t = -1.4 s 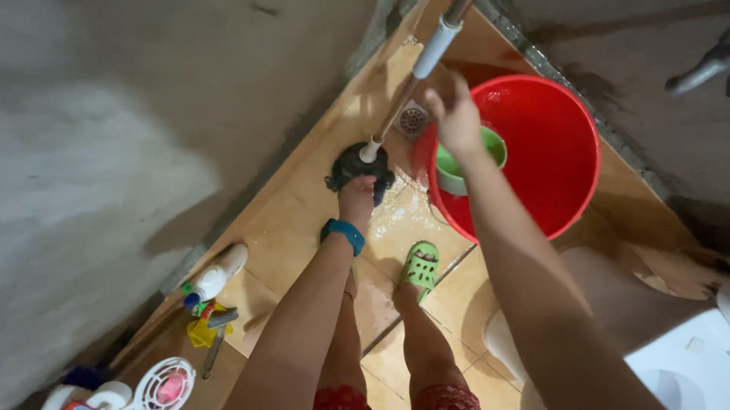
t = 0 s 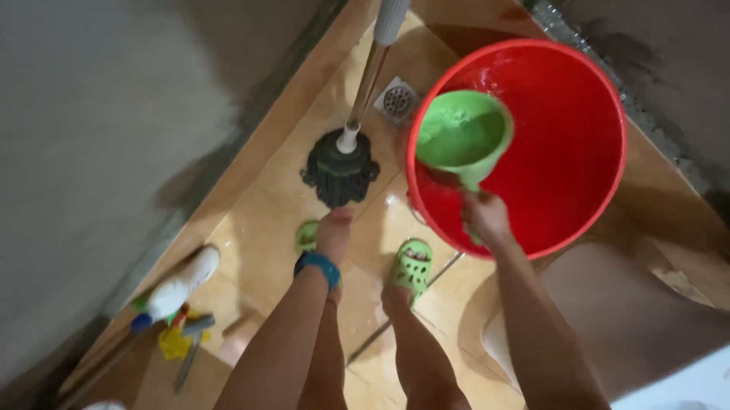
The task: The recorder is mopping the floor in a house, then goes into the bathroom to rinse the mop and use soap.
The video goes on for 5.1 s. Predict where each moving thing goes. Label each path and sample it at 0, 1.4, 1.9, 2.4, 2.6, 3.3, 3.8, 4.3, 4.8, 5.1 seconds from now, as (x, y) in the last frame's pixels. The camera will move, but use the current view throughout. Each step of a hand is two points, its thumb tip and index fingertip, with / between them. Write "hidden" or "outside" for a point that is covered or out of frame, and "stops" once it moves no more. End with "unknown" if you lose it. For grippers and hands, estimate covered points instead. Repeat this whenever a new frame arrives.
twist mop with gray head and metal handle: (359, 108) (359, 108) (359, 108) (359, 108) (359, 108) (359, 108) (359, 108) (359, 108) (359, 108) (378, 87)
green plastic water dipper: (463, 139) (500, 162) (483, 132) (478, 150) (459, 159) (497, 142) (493, 131) (458, 148) (478, 117) (460, 129)
left hand: (345, 217)/(347, 212) (366, 193)/(366, 184) (350, 184)/(348, 170) (366, 183)/(363, 170) (375, 177)/(376, 162) (339, 177)/(331, 166) (371, 190)/(371, 180) (385, 175)/(387, 163) (381, 161)/(381, 149) (365, 144)/(371, 122)
right hand: (460, 191)/(460, 202) (482, 197)/(485, 194) (488, 191)/(484, 204) (430, 262)/(441, 263) (413, 269)/(423, 266) (471, 169)/(479, 181) (485, 226)/(479, 229) (422, 262)/(433, 263) (455, 153)/(466, 173) (422, 52)/(435, 27)

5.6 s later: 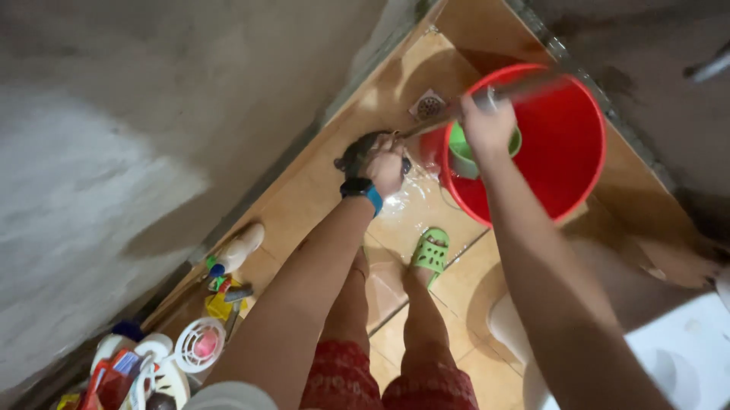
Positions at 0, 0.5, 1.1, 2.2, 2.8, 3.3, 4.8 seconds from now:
twist mop with gray head and metal handle: (433, 123) (512, 279) (596, 362) (495, 364) (473, 369) (470, 380) outside
left hand: (396, 165)/(400, 137) (424, 234)/(438, 215) (497, 313)/(503, 299) (472, 289)/(466, 291) (453, 297)/(448, 304) (456, 301)/(450, 305) (478, 325)/(468, 327)
right hand: (466, 96)/(473, 99) (615, 350)/(621, 322) (547, 366)/(548, 345) (518, 404)/(510, 373) (496, 383)/(491, 396) (480, 400)/(478, 387) outside

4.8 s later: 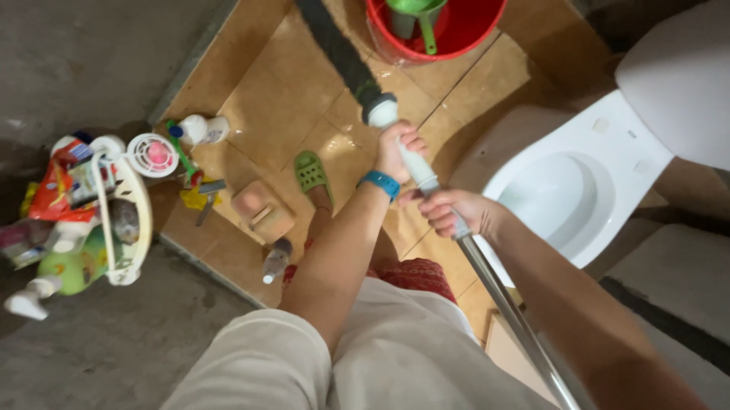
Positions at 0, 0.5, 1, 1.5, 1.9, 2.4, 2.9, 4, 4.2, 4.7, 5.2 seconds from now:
twist mop with gray head and metal handle: (417, 167) (434, 163) (426, 178) (418, 165) (420, 163) (414, 160) (419, 170) outside outside outside outside
left hand: (410, 126)/(401, 130) (427, 132)/(424, 133) (425, 132)/(413, 134) (416, 120)/(406, 126) (412, 125)/(406, 128) (407, 112)/(397, 111) (414, 122)/(405, 124) outside outside outside outside
right hand: (415, 201)/(408, 207) (446, 190)/(461, 171) (425, 221)/(427, 213) (410, 193)/(416, 190) (422, 193)/(441, 184) (426, 202)/(436, 194) (433, 209)/(439, 203) outside outside outside outside

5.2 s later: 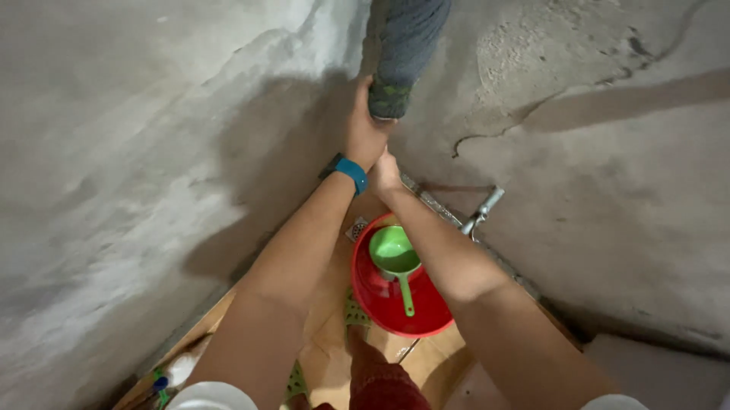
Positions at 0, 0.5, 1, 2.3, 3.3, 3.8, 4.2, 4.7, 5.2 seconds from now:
twist mop with gray head and metal handle: (386, 117) (363, 136) (318, 250) stops
left hand: (394, 119)/(371, 77) (365, 152)/(337, 127) (273, 306)/(267, 287) outside (341, 366)/(326, 325) (432, 372)/(403, 318) (446, 327)/(411, 308) (310, 297)/(315, 295) (391, 377)/(381, 316)
right hand: (363, 151)/(374, 134) (358, 181)/(363, 154) (283, 302)/(278, 293) outside (339, 326)/(298, 325) (446, 339)/(397, 327) (432, 337)/(386, 316) (364, 336)/(347, 326) (385, 363)/(356, 322)

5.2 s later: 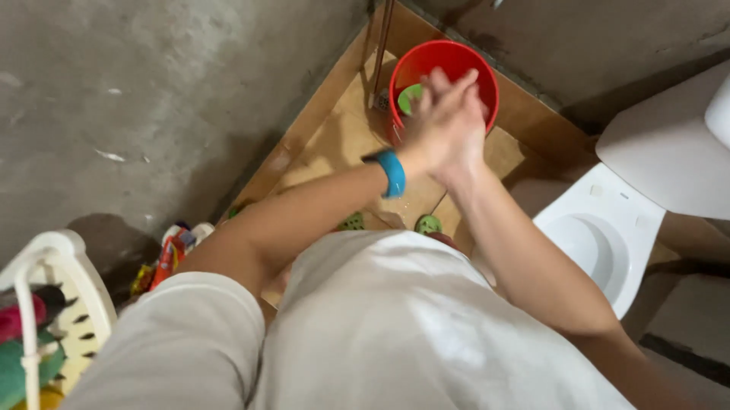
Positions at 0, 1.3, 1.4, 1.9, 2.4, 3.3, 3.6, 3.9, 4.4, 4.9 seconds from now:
left hand: (478, 120)/(459, 79) (431, 169)/(425, 164) (434, 184)/(422, 176) (476, 99)/(464, 94) (503, 131)/(480, 110) (470, 152)/(470, 142) (438, 123)/(450, 106) (450, 148)/(472, 116) (462, 201)/(462, 172) (445, 196)/(438, 189)
right hand: (475, 95)/(440, 76) (443, 118)/(436, 129) (436, 121)/(416, 137) (479, 94)/(455, 89) (466, 93)/(451, 102) (479, 102)/(459, 111) (463, 117)/(447, 121) (457, 116)/(435, 113) (484, 100)/(470, 123) (440, 134)/(425, 144)

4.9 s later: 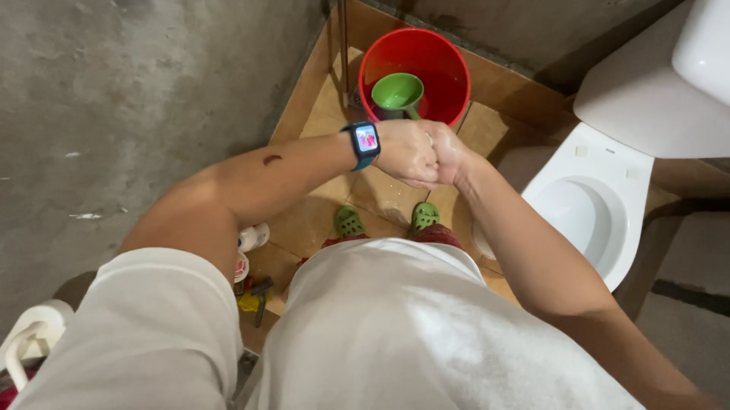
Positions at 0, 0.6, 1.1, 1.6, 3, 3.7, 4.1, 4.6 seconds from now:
green plastic water dipper: (397, 95) (397, 95) (397, 95) (397, 95) (398, 92) (421, 60) (439, 39) (388, 58)
left hand: (427, 185)/(419, 179) (472, 110)/(461, 86) (414, 85)/(406, 92) (381, 93)/(383, 99) (373, 133)/(372, 134) (372, 127)/(374, 128) (358, 124)/(365, 124) (347, 123)/(350, 124)
right hand: (413, 123)/(399, 136) (469, 98)/(447, 79) (387, 109)/(386, 104) (378, 111)/(375, 112) (419, 134)/(425, 138) (425, 117)/(433, 119) (436, 100)/(446, 115) (416, 139)/(439, 142)

